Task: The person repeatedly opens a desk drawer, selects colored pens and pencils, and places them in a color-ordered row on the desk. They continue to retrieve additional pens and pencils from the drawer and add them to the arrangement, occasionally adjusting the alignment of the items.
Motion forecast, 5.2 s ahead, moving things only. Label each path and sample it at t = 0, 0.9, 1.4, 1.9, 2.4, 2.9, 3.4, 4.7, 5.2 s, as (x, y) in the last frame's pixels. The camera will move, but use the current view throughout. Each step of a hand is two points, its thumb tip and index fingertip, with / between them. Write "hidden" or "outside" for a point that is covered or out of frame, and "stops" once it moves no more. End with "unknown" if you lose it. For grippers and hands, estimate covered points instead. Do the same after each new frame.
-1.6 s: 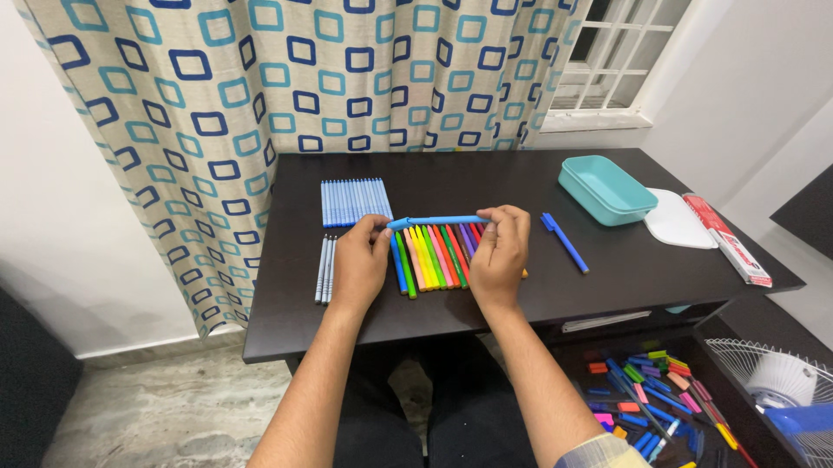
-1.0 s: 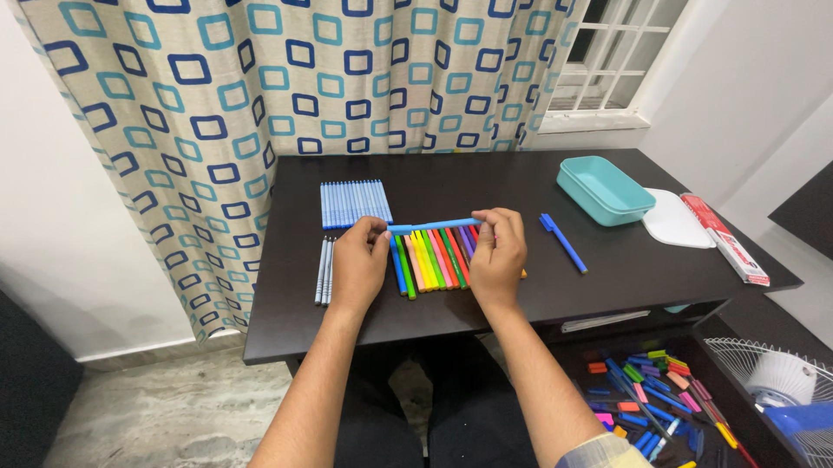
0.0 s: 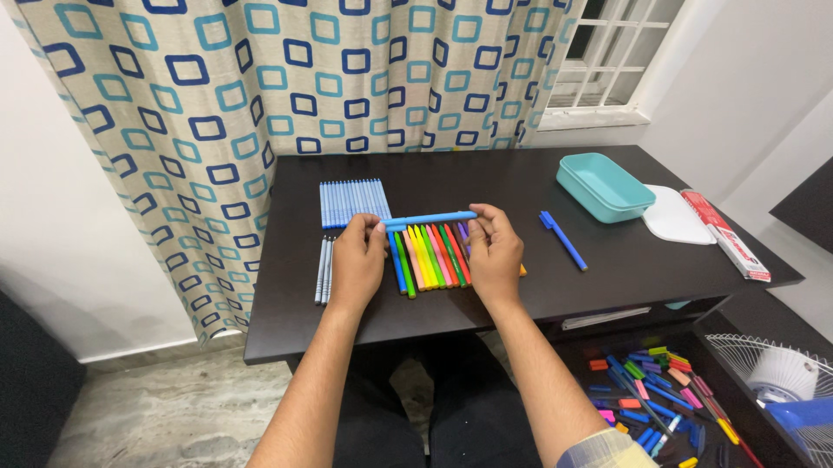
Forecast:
light blue pen: (429, 218) (428, 221) (430, 225) (429, 227) (427, 227) (428, 228) (432, 218) (530, 239) (531, 246)
left hand: (381, 225)/(382, 223) (377, 219)/(383, 240) (384, 223)/(385, 243) (381, 221)/(379, 243) (381, 222)/(380, 241) (383, 223)/(380, 241) (382, 222)/(385, 236) (396, 239)/(396, 237) (410, 240)/(410, 237)
right hand: (472, 221)/(472, 210) (468, 222)/(466, 214) (470, 217)/(469, 230) (469, 220)/(470, 241) (466, 221)/(465, 232) (464, 221)/(465, 232) (482, 216)/(477, 229) (544, 264)/(557, 266) (556, 240)/(563, 244)

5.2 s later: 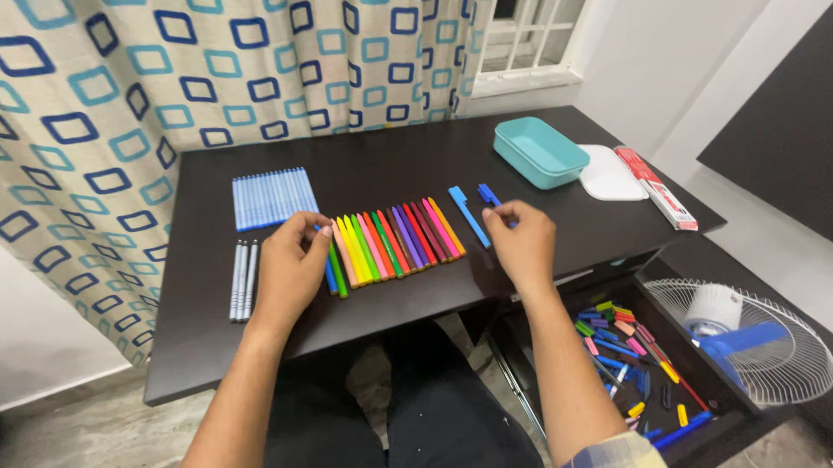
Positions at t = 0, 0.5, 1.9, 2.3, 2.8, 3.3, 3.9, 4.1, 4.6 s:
left hand: (326, 231)/(327, 227) (442, 202)/(442, 202) (588, 359)/(587, 355) (585, 365)/(584, 364) stops
right hand: (488, 209)/(496, 212) (544, 199)/(547, 202) (614, 365)/(615, 359) (607, 386)/(590, 363) (625, 365)/(648, 341) (608, 375)/(610, 352) (613, 373)/(601, 369) (626, 368)/(615, 352) (619, 371)/(612, 339)

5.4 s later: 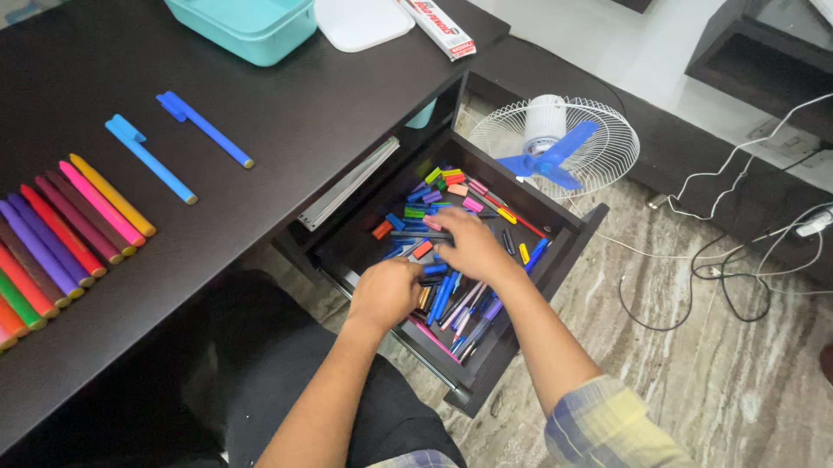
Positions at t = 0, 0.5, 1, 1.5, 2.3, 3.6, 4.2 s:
blue pen cap: (396, 222) (403, 229) (410, 235) (417, 241) (418, 201) outside outside
left hand: (415, 283)/(417, 280) (416, 283)/(419, 279) (413, 278)/(419, 269) (411, 251)/(392, 216) (411, 207)/(409, 207) outside outside
right hand: (438, 250)/(429, 218) (402, 237)/(396, 213) (421, 219)/(426, 212) (429, 247)/(426, 245) (434, 195)/(424, 192) outside outside

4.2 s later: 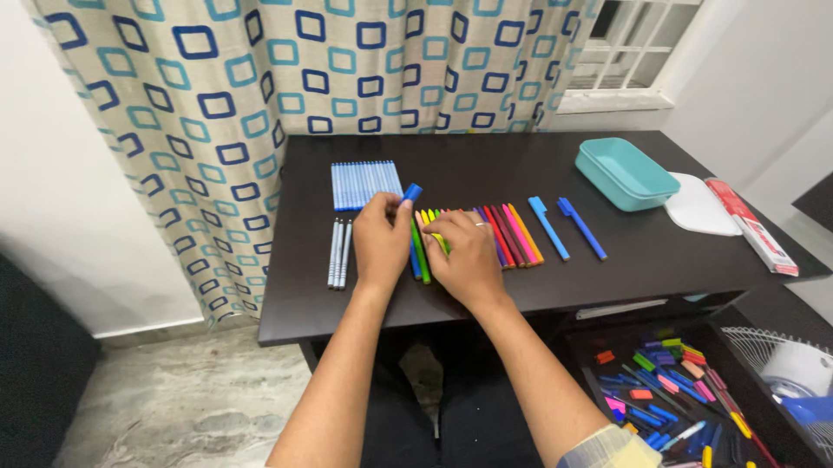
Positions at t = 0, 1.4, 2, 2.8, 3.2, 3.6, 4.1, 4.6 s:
medium blue pen: (414, 256) (403, 254) (410, 253) (430, 194) (412, 213) (412, 212) (413, 213) (416, 218)
blue pen cap: (411, 194) (396, 199) (382, 195) (385, 194) (370, 196) (370, 200) (381, 200) (385, 203)
left hand: (407, 201)/(402, 203) (389, 204)/(392, 196) (375, 200)/(381, 189) (381, 204)/(382, 194) (367, 205)/(364, 179) (368, 204)/(362, 189) (387, 205)/(377, 191) (392, 207)/(382, 193)
right hand: (430, 237)/(427, 231) (399, 285)/(407, 268) (414, 265)/(412, 259) (457, 218)/(450, 202) (445, 227)/(437, 215) (448, 229)/(442, 216) (437, 227)/(434, 214) (438, 233)/(438, 224)

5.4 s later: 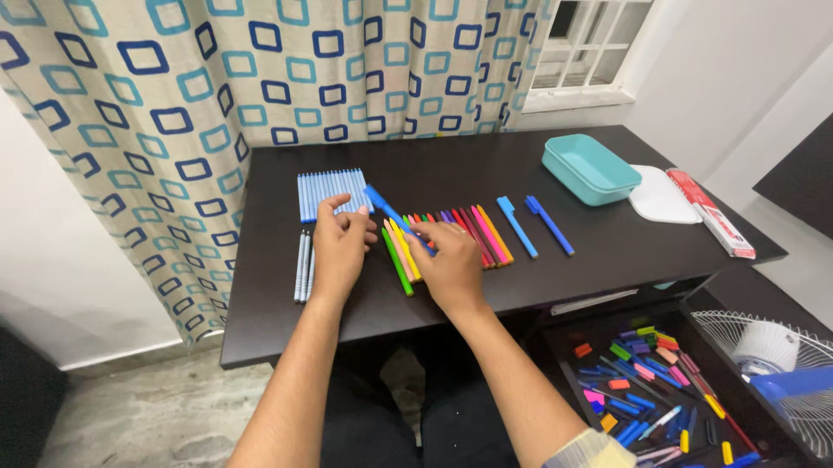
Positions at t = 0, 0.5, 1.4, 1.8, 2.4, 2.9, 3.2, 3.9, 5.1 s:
medium blue pen: (398, 220) (512, 221) (524, 230) (521, 228) (522, 228) (523, 238) stops
blue pen cap: (374, 196) (501, 199) (516, 212) (513, 211) (516, 213) (522, 216) stops
left hand: (364, 211)/(350, 200) (370, 216)/(360, 198) (391, 236)/(389, 224) (392, 232)/(380, 234) (431, 201)/(422, 204) (538, 200)/(531, 200) (641, 216)/(630, 215) (697, 353)/(691, 351) (648, 408)/(644, 409)
right hand: (407, 235)/(414, 227) (522, 231)/(526, 229) (526, 242)/(534, 240) (526, 240)/(535, 235) (534, 233)/(539, 228) (600, 229)/(605, 223) (686, 247)/(687, 246) (711, 366)/(714, 365) (652, 407)/(651, 392)

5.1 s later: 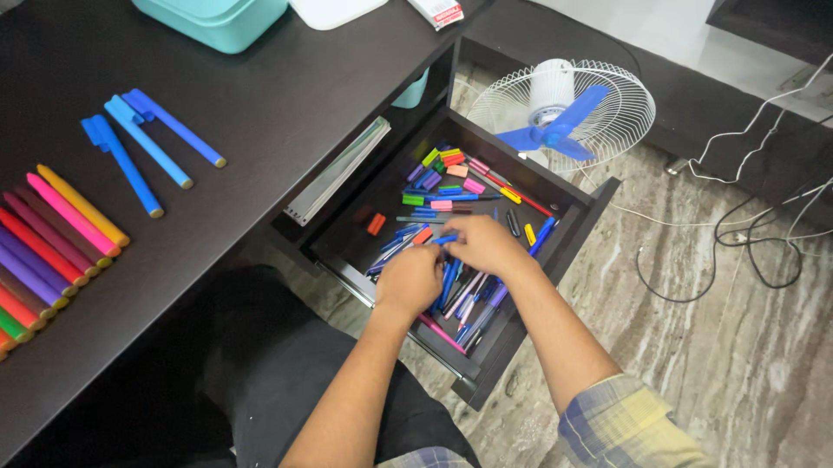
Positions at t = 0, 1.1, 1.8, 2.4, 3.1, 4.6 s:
dark brown pen cap: hidden hidden (478, 227) hidden hidden outside
left hand: (438, 262)/(438, 262) (430, 262)/(431, 258) (413, 261)/(417, 243) (411, 265)/(411, 240) (423, 265)/(420, 245) outside
right hand: (449, 250)/(444, 233) (456, 231)/(453, 223) (494, 211)/(481, 201) (472, 224)/(474, 199) (453, 221)/(454, 197) (83, 159)/(42, 92)

